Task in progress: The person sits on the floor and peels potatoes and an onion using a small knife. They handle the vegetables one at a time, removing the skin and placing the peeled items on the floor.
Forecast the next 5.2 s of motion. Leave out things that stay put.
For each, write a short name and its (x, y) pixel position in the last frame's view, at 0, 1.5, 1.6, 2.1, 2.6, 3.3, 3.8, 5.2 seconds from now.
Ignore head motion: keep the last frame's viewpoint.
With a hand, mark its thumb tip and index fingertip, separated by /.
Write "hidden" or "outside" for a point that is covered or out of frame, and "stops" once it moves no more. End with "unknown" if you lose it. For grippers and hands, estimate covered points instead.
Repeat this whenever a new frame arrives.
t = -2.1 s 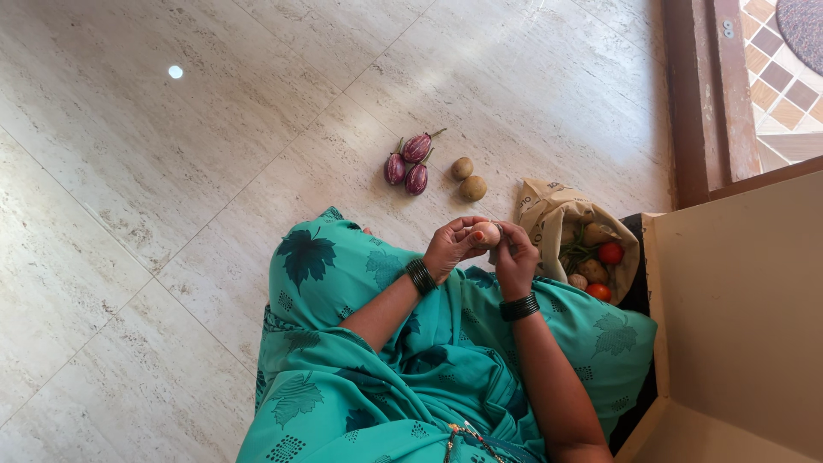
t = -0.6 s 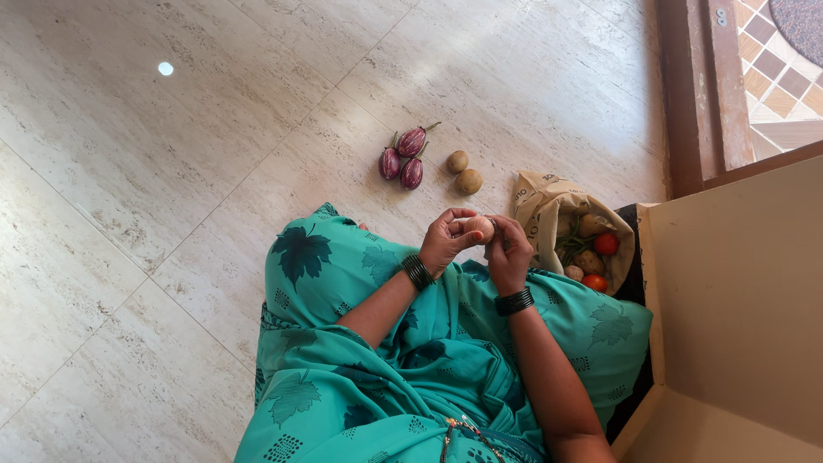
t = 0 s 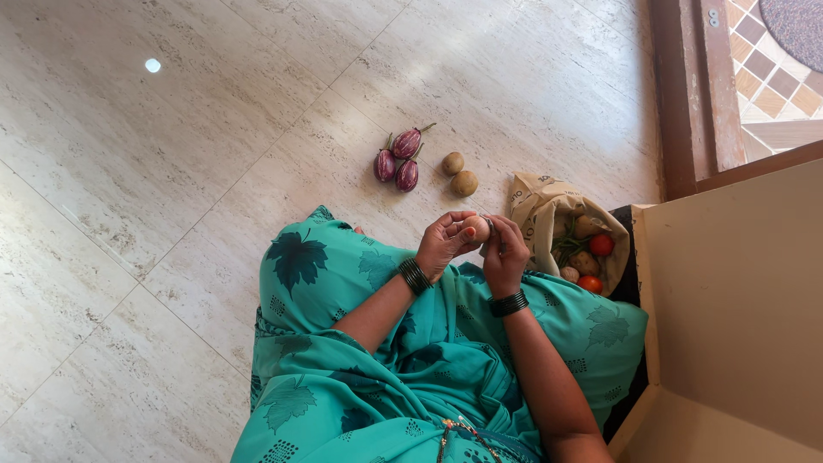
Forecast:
small knife: (490, 225) (495, 228) (497, 229) (490, 224) (473, 223) (482, 227) (490, 234) (475, 230)

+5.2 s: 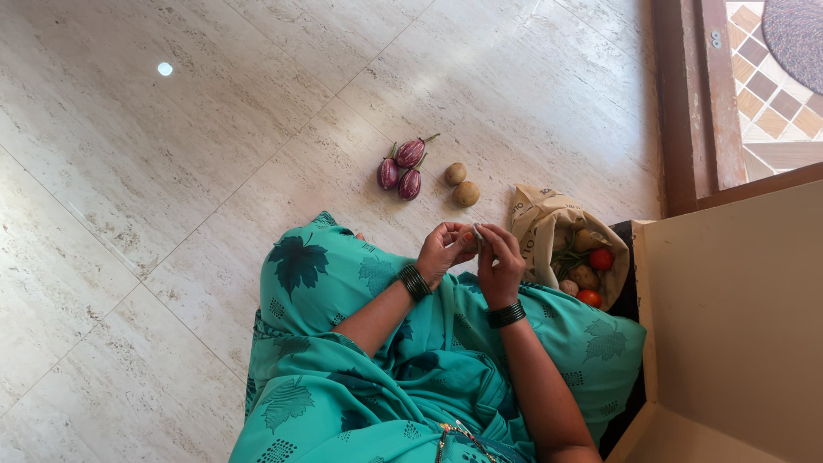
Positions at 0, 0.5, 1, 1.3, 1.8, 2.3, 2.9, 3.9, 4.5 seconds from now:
small pale onion: (468, 239) (472, 237) (468, 241) (476, 241) (468, 242) (472, 240) (474, 243) (471, 243) (459, 255)
small knife: (478, 237) (487, 246) (479, 238) (492, 240) (478, 239) (486, 240) (492, 242) (487, 241) (468, 251)
left hand: (467, 235)/(466, 229) (471, 238)/(469, 226) (466, 236)/(471, 228) (469, 238)/(476, 229) (467, 235)/(471, 230) (468, 239)/(468, 230) (469, 241)/(472, 231) (464, 236)/(469, 232) (453, 227)/(459, 252)
right hand: (484, 240)/(480, 227) (490, 239)/(485, 231) (488, 242)/(481, 227) (493, 240)/(488, 229) (485, 241)/(481, 229) (491, 244)/(488, 231) (495, 241)/(490, 230) (491, 245)/(487, 233) (465, 254)/(466, 240)

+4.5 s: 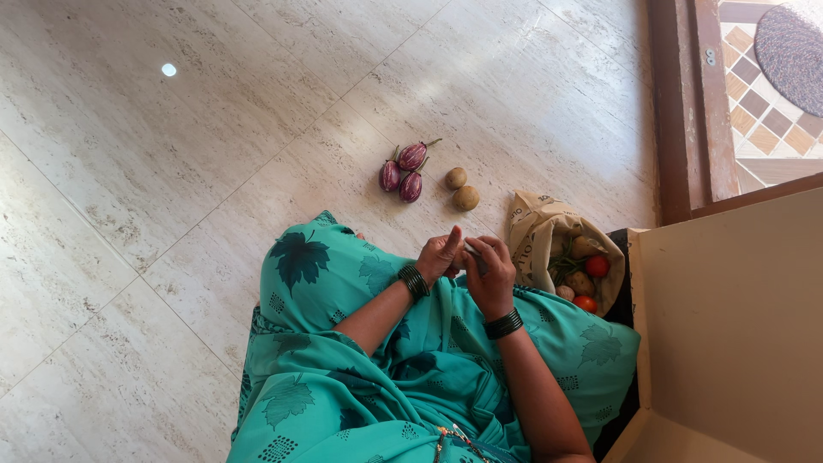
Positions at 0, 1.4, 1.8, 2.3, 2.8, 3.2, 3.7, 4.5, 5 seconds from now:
small pale onion: (460, 256) (473, 240) (464, 251) (457, 259) (455, 251) (458, 251) (455, 243) (452, 242) (463, 245)
small knife: (471, 251) (470, 253) (482, 251) (467, 257) (467, 256) (466, 252) (464, 249) (468, 249) (490, 249)
left hand: (456, 228)/(460, 253) (458, 238)/(477, 229) (467, 243)/(475, 239) (444, 233)/(457, 246) (442, 230)/(452, 237) (454, 234)/(460, 243) (439, 225)/(453, 230) (457, 239)/(453, 228) (466, 244)/(463, 236)
right hand: (468, 254)/(469, 240) (476, 258)/(470, 248) (479, 251)/(476, 240) (460, 259)/(465, 244) (465, 257)/(467, 246) (465, 252)/(464, 243) (462, 254)/(461, 243) (466, 252)/(468, 241) (483, 245)/(480, 240)

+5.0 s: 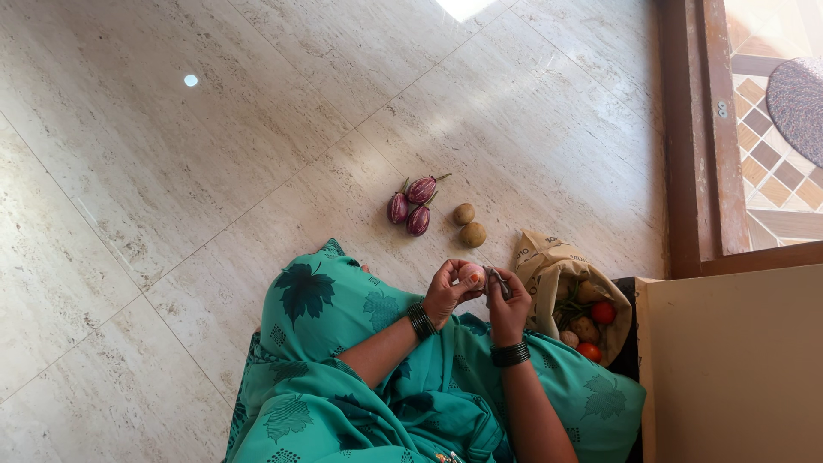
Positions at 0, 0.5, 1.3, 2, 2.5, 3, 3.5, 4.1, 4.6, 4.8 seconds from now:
small knife: (498, 282) (484, 278) (486, 278) (480, 285) (501, 281) (488, 286) (501, 281) (502, 280) (487, 282) (503, 278)

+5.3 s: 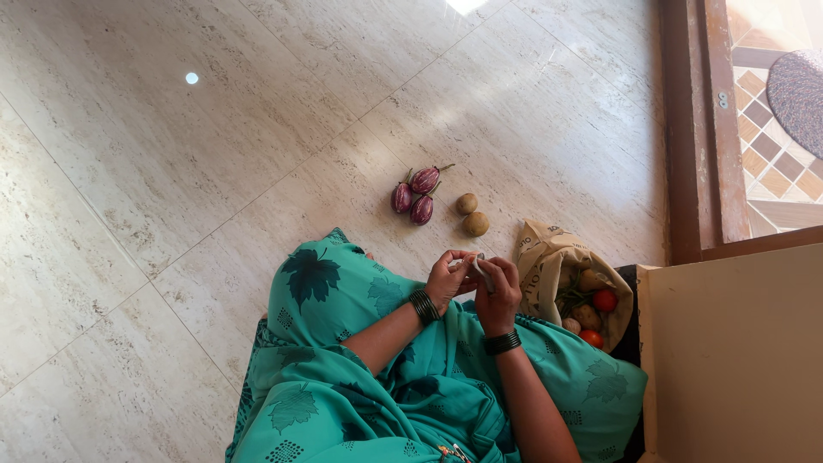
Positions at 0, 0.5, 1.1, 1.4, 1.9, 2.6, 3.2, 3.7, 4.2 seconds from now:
small pale onion: (468, 269) (475, 266) (478, 263) (469, 268) (477, 262) (455, 254) (447, 242) stops
small knife: (482, 273) (500, 270) (500, 270) (483, 269) (497, 266) (488, 267) (596, 276) hidden hidden
left hand: (471, 258)/(470, 256) (476, 261)/(471, 254) (475, 258)/(477, 253) (476, 261)/(477, 256) (474, 257)/(474, 250) (468, 263)/(453, 241) (456, 253)/(445, 231) (455, 257)/(448, 233) (455, 261)/(445, 232)
right hand: (483, 273)/(483, 261) (494, 266)/(495, 260) (492, 267)/(490, 263) (486, 269)/(484, 260) (491, 266)/(492, 258) (487, 267)/(483, 260) (607, 265)/(604, 265) (574, 278)/(575, 269) (535, 285)/(530, 267)

